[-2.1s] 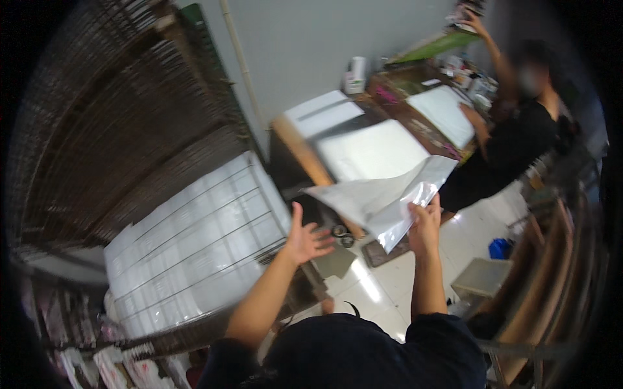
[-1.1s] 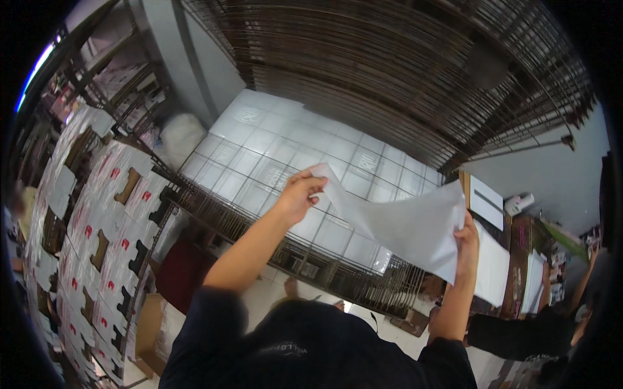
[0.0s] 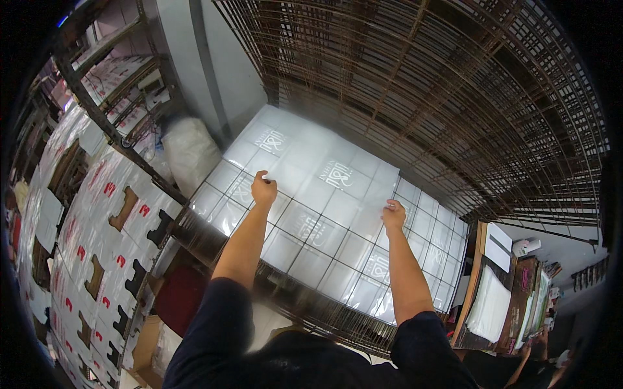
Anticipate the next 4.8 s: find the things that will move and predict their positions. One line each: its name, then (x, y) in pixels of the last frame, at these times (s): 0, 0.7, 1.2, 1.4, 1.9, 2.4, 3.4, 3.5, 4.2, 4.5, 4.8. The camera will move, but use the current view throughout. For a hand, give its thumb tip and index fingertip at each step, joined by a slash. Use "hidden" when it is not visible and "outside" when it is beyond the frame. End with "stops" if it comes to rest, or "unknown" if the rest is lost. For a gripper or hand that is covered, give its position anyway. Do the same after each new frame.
left hand: (272, 182)/(265, 173) (267, 188)/(254, 175) (341, 291)/(344, 277) (355, 306)/(362, 295) (371, 318)/(372, 303) (360, 323)/(357, 302) (366, 327)/(362, 308) (365, 327)/(361, 308) (364, 327)/(360, 307) (382, 324)/(376, 307) unknown
right hand: (385, 208)/(387, 202) (382, 217)/(387, 212) (448, 344)/(450, 343) (417, 370)/(420, 373) (418, 358)/(423, 356) (436, 338)/(453, 333) (427, 341)/(452, 332) stops

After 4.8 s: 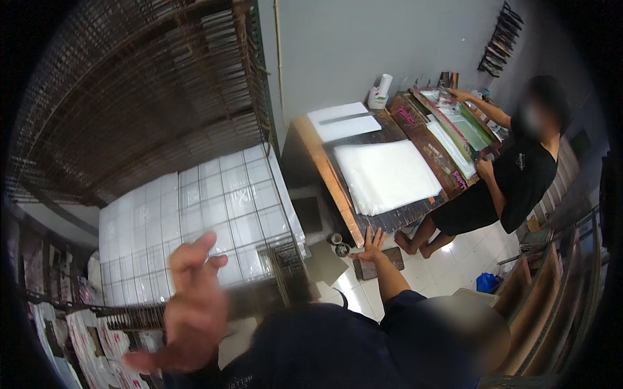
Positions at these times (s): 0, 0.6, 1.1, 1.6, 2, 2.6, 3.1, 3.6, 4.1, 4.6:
translucent plastic bag with white logo: hidden hidden (433, 185) (433, 185) (433, 185) (339, 203) (198, 337) (57, 320) (105, 236) (166, 207)
right hand: (348, 258)/(371, 227) (351, 258)/(374, 228) (351, 258)/(374, 227) (359, 239)/(379, 221) (388, 207)/(395, 203) (403, 185)/(413, 184) (415, 186)/(422, 163) (271, 162)/(282, 130) (245, 168)/(242, 152) (262, 182)/(260, 176)

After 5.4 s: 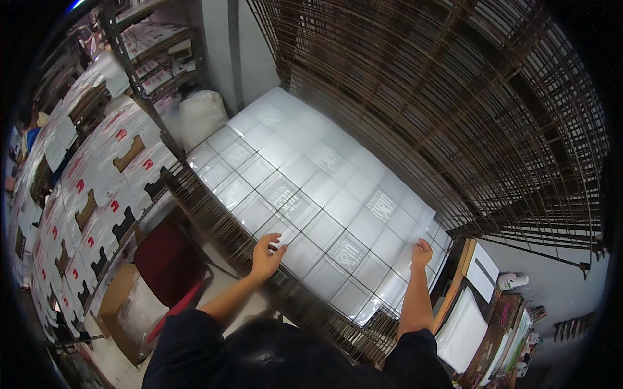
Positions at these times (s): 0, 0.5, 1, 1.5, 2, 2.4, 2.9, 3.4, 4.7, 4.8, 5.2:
translucent plastic bag with white logo: hidden hidden hidden hidden outside outside outside (491, 378) (235, 210) (224, 169) (221, 156)
left hand: (285, 247)/(279, 236) (292, 271)/(288, 259) (293, 311)/(291, 298) (247, 309)/(245, 302) (274, 317)/(272, 312) (265, 315)/(262, 311) (273, 329)/(271, 318) (355, 362)/(360, 348) (221, 160)/(224, 154) (201, 153)/(203, 146) (187, 161)/(177, 152)
right hand: (415, 244)/(420, 239) (417, 242)/(426, 238) (448, 318)/(453, 316) (405, 356)/(415, 355) (405, 358)/(416, 356) (436, 353)/(434, 349) (434, 372)/(440, 350) (458, 351)/(460, 353) (349, 248)/(362, 223) (320, 225)/(333, 206) (272, 202)/(282, 193)

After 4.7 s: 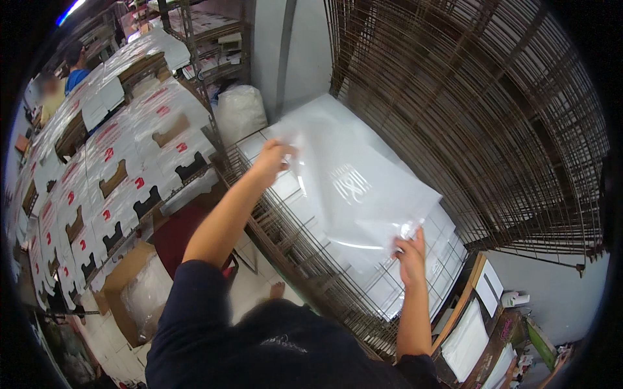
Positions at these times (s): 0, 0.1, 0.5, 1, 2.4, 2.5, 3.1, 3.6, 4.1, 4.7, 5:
translucent plastic bag with white logo: (349, 186) (325, 153) (285, 146) stops
translucent plastic bag with white logo: hidden hidden hidden hidden hidden hidden (515, 355) (515, 355) (490, 355) outside outside
left hand: (293, 149)/(295, 144) (268, 139)/(269, 133) (237, 147)/(226, 137) (236, 145)/(227, 136) (234, 145)/(222, 134) (240, 152)/(228, 140) (290, 214)/(291, 200) (324, 273)/(327, 262) (290, 305)/(292, 297) (447, 343)/(426, 348) (441, 365)/(434, 364)
right hand: (398, 241)/(409, 222) (372, 220)/(383, 205) (319, 198)/(328, 191) (318, 193)/(330, 188) (320, 191)/(331, 188) (330, 202)/(339, 197) (400, 295)/(407, 293) (434, 366)/(432, 362) (443, 353)/(441, 354) (461, 388)/(467, 385) outside

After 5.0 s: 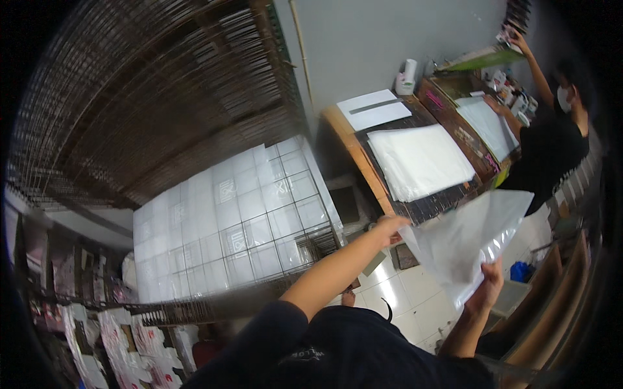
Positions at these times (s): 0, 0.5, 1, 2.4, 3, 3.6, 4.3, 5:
translucent plastic bag with white logo: (465, 240) (208, 297) (145, 265) (171, 261) (179, 256) stops
translucent plastic bag with white logo: hidden hidden hidden hidden hidden (437, 146) (437, 146) (428, 160)
left hand: (409, 219)/(407, 224) (281, 220)/(281, 209) (132, 263)/(132, 257) (175, 288)/(166, 287) (172, 302)/(158, 302) (178, 308)/(166, 306) (219, 297)/(206, 289) (233, 303)/(221, 294)
right hand: (486, 268)/(489, 236) (460, 238)/(452, 207) (212, 210)/(208, 196) (242, 242)/(244, 233) (241, 244)/(243, 236) (234, 249)/(237, 240) (403, 209)/(405, 206) (428, 192)/(428, 198)

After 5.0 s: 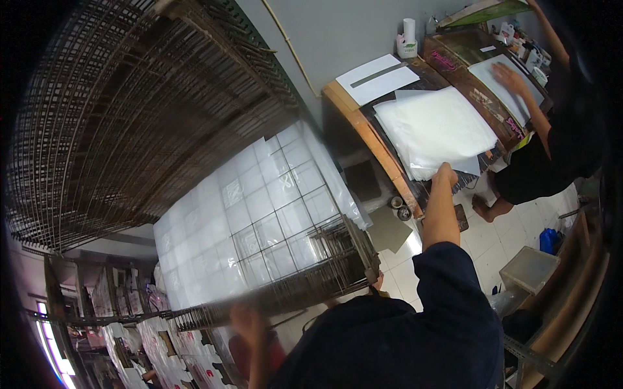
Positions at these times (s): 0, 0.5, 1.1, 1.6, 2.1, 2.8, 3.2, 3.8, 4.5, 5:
translucent plastic bag with white logo: (436, 133) (462, 192) (417, 330) (188, 294) (231, 260) (237, 252) (242, 246) (248, 242) stops
left hand: (252, 309)/(239, 302) (354, 211)/(377, 228) (408, 247)/(415, 242) (186, 277)/(182, 263) (232, 281)/(227, 278) (232, 283)/(227, 279) (232, 285)/(227, 281) (231, 286)/(226, 282) (228, 294)/(217, 290) (238, 294)/(224, 288)
right hand: (443, 163)/(444, 169) (486, 177)/(494, 169) (488, 269)/(500, 206) (301, 210)/(289, 176) (308, 208)/(312, 198) (312, 209)/(315, 200) (316, 211)/(317, 202) (315, 215)/(316, 207) (310, 220)/(312, 210) (445, 179)/(436, 178)

